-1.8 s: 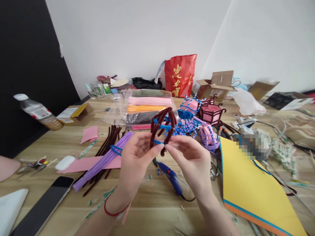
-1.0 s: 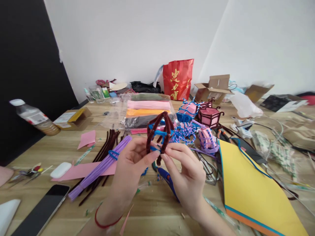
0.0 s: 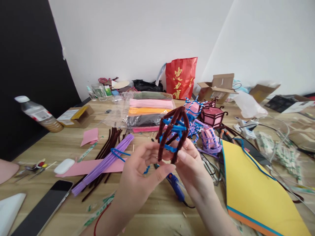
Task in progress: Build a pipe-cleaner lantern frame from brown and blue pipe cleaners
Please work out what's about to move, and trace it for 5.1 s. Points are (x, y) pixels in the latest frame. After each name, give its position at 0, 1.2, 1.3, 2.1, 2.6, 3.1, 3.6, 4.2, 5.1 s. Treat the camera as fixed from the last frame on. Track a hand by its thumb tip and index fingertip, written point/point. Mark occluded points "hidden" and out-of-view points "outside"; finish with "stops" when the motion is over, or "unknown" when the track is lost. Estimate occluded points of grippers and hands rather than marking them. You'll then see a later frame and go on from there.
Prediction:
brown and blue pipe-cleaner lantern frame: (173, 133) (164, 131) (163, 130) (169, 134) (169, 135) (169, 134) (169, 134) (168, 134) (174, 141)
left hand: (173, 163)/(165, 149) (160, 146)/(159, 147) (159, 144)/(160, 148) (171, 153)/(169, 149) (174, 154)/(171, 156) (174, 153)/(172, 151) (167, 153)/(170, 148) (174, 158)/(166, 148) (172, 156)/(167, 155)
right hand: (176, 151)/(176, 146) (169, 152)/(173, 149) (169, 152)/(173, 145) (172, 151)/(174, 148) (170, 152)/(171, 148) (170, 151)/(173, 149) (172, 148)/(169, 142) (171, 150)/(166, 146) (168, 158)/(170, 154)

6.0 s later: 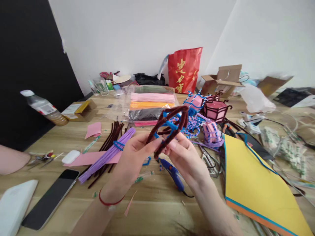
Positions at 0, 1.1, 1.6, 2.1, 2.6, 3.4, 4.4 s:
brown and blue pipe-cleaner lantern frame: (169, 128) (171, 130) (170, 128) (170, 127) (172, 127) (163, 121) (155, 114)
blue hot glue gun: (173, 174) (173, 174) (173, 174) (173, 174) (173, 174) (173, 174) (215, 144)
left hand: (164, 139)/(167, 140) (169, 147)/(169, 144) (162, 139)/(170, 144) (163, 139)/(168, 146) (167, 141)/(170, 150) (153, 136)/(153, 143) (146, 131)/(153, 129)
right hand: (167, 143)/(168, 139) (168, 152)/(175, 145) (173, 143)/(175, 143) (171, 142)/(174, 138) (170, 141)/(177, 140) (186, 179)/(183, 155) (209, 147)/(212, 134)

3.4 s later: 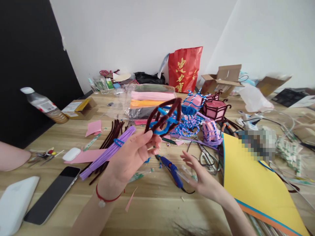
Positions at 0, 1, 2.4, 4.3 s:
brown and blue pipe-cleaner lantern frame: (164, 118) (156, 111) (155, 113) (162, 117)
blue hot glue gun: (172, 170) (211, 139) (193, 137) (205, 145)
left hand: (154, 132)/(154, 139) (148, 127)/(154, 126) (162, 137)/(155, 128) (154, 129)/(152, 136)
right hand: (185, 176)/(183, 152) (209, 143)/(211, 131) (194, 134)/(194, 129) (200, 152)/(213, 141)

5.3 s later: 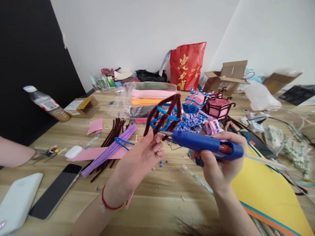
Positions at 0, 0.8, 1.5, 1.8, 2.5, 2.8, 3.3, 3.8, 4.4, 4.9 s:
brown and blue pipe-cleaner lantern frame: (164, 117) (164, 117) (161, 116) (151, 111) (138, 102) (146, 106) (164, 121) (178, 138) (176, 140) (175, 140)
left hand: (153, 128)/(153, 138) (154, 128)/(153, 138) (151, 128)/(151, 133) (143, 121)/(144, 126) (129, 113)/(130, 116) (139, 113)/(138, 119) (152, 124)/(149, 129) (173, 139)/(173, 141) (168, 136)/(171, 139) (171, 148)/(170, 139)

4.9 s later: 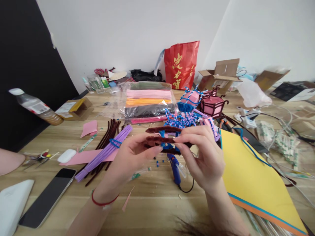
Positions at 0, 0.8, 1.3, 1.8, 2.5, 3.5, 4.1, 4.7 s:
brown and blue pipe-cleaner lantern frame: (166, 140) (166, 142) (166, 143) (165, 142) (172, 160) (167, 162) (170, 156) (168, 144)
left hand: (163, 148)/(162, 139) (164, 154)/(159, 146) (165, 156)/(160, 149) (164, 156)/(162, 148) (164, 161)/(164, 163) (149, 137)/(149, 141) (128, 119)/(129, 116) (125, 121)/(122, 126)
right hand: (179, 141)/(175, 143) (179, 148)/(173, 151) (179, 149)/(173, 150) (180, 153)/(170, 149) (177, 155)/(169, 141) (172, 159)/(171, 155) (181, 144)/(176, 142) (175, 139)/(175, 136)

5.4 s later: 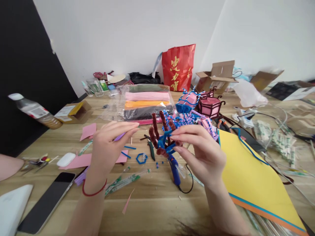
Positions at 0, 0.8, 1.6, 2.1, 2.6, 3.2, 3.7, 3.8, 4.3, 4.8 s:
brown and blue pipe-cleaner lantern frame: (164, 136) (164, 140) (159, 153) (160, 166) (161, 155) (163, 153) stops
left hand: (136, 128)/(140, 128) (130, 132)/(139, 138) (158, 159)/(156, 153) (158, 167)/(154, 166) (110, 123)/(118, 136) (139, 133)/(136, 136) (127, 130)/(127, 149) (129, 131)/(126, 152) (130, 135)/(134, 142) (138, 148)/(130, 150)
right hand: (173, 148)/(172, 140) (175, 147)/(177, 143) (163, 155)/(168, 141) (161, 163)/(165, 148) (166, 144)/(169, 135) (169, 145)/(171, 135) (171, 146)/(174, 136) stops

